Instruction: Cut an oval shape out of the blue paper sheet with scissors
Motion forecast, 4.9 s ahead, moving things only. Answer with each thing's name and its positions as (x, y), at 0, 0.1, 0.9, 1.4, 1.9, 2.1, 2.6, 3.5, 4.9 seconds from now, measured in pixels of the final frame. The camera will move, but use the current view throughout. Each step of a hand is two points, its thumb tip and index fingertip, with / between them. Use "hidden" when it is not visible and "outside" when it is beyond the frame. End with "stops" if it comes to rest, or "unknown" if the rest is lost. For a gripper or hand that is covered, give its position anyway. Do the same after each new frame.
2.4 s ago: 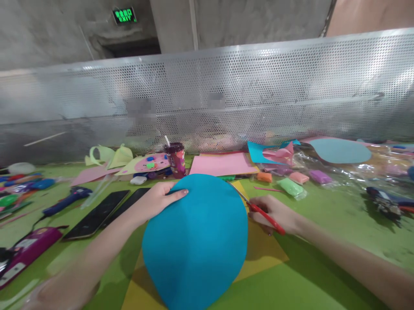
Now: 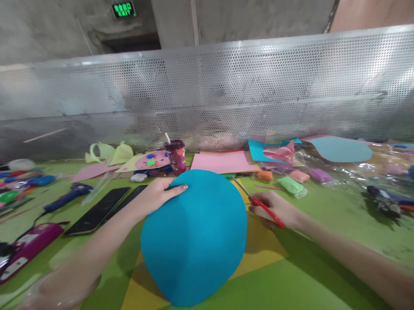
blue paper oval: (195, 234) (195, 233) (197, 224) (196, 226) (196, 227) (195, 227) (195, 227) (193, 228) (194, 235)
left hand: (190, 186)/(194, 186) (189, 185)/(194, 184) (188, 181)/(192, 176) (188, 182)/(192, 177) (188, 182)/(192, 177) (189, 182)/(192, 177) (189, 182)/(192, 177) (188, 184)/(191, 181) (190, 187)/(194, 187)

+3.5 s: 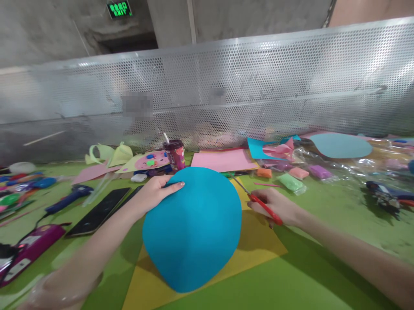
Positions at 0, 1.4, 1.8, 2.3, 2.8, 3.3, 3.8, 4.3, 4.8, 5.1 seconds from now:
blue paper oval: (192, 226) (193, 233) (188, 250) (173, 256) (184, 257) (217, 289) outside (183, 220) (187, 280) (190, 219)
red-handled scissors: (254, 198) (251, 203) (253, 199) (252, 191) (251, 184) (309, 198) hidden outside (397, 171) (375, 174)
yellow paper sheet: (205, 237) (205, 237) (205, 237) (205, 237) (214, 229) (248, 275) outside (196, 211) (219, 251) (204, 211)
left hand: (186, 183)/(190, 180) (188, 186)/(193, 186) (190, 200)/(190, 205) (189, 207)/(185, 207) (193, 214)/(187, 210) (221, 229)/(223, 216) (271, 248)/(264, 238) (184, 179)/(183, 177) (197, 205)/(201, 203) (184, 191)/(186, 191)

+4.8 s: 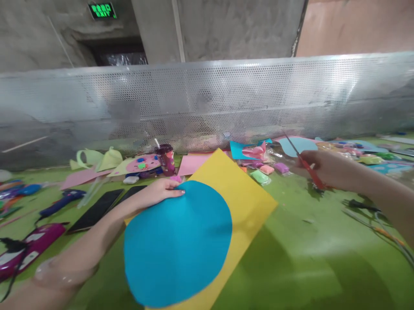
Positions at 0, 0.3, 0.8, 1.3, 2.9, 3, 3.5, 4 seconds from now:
blue paper oval: (179, 243) (180, 206) (190, 211) (194, 212) (242, 220) (262, 239) (261, 203) (258, 205)
red-handled scissors: (304, 163) (295, 165) (271, 166) (259, 168) (263, 143) (263, 142) (276, 140) (279, 143)
yellow paper sheet: (202, 225) (191, 200) (201, 204) (205, 207) (248, 214) (268, 230) (270, 197) (268, 199)
left hand: (185, 193)/(188, 193) (175, 184)/(176, 186) (185, 184)/(185, 184) (191, 188)/(191, 188) (232, 191)/(232, 194) (243, 197)/(241, 201) (243, 182)/(243, 185) (243, 182)/(243, 185)
right hand: (289, 171)/(299, 170) (287, 170)/(291, 169) (266, 170)/(276, 174) (260, 169)/(267, 174) (271, 150)/(274, 153) (269, 149)/(274, 152) (274, 146)/(286, 149) (280, 149)/(290, 151)

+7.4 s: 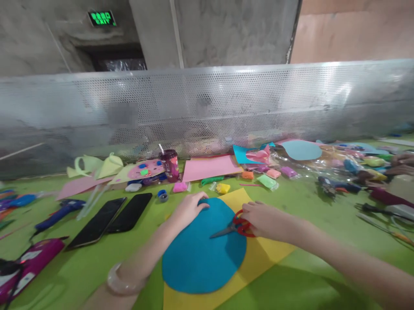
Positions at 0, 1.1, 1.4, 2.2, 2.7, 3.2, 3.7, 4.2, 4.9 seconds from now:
blue paper oval: (204, 246) (220, 195) (212, 185) (208, 190) stops
red-handled scissors: hidden (257, 171) (251, 175) (245, 184) stops
yellow paper sheet: (220, 250) (223, 235) stops
left hand: (209, 203)/(208, 201) (201, 185)/(203, 184) (194, 182)/(194, 181) (190, 183)/(188, 183) stops

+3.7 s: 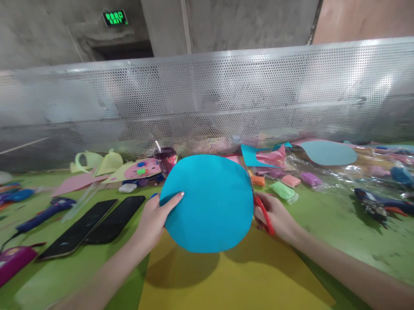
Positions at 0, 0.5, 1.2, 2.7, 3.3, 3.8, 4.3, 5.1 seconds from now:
blue paper oval: (207, 203) (207, 203) (207, 203) (207, 203) (206, 201) (198, 200) (204, 204) (204, 226)
red-handled scissors: (257, 201) (257, 200) (256, 200) (258, 202) (257, 196) (257, 208) (265, 215) (273, 246)
left hand: (182, 192)/(180, 185) (182, 192)/(179, 184) (184, 191)/(181, 185) (181, 191)/(181, 187) (178, 194)/(181, 188) (171, 200)/(174, 188) (170, 205)/(174, 198) (160, 228)/(165, 215)
right hand: (251, 208)/(255, 209) (252, 207)/(257, 209) (251, 206)/(255, 209) (252, 209)/(255, 210) (250, 205)/(251, 207) (249, 210)/(257, 216) (258, 221)/(261, 221) (261, 248)/(259, 242)

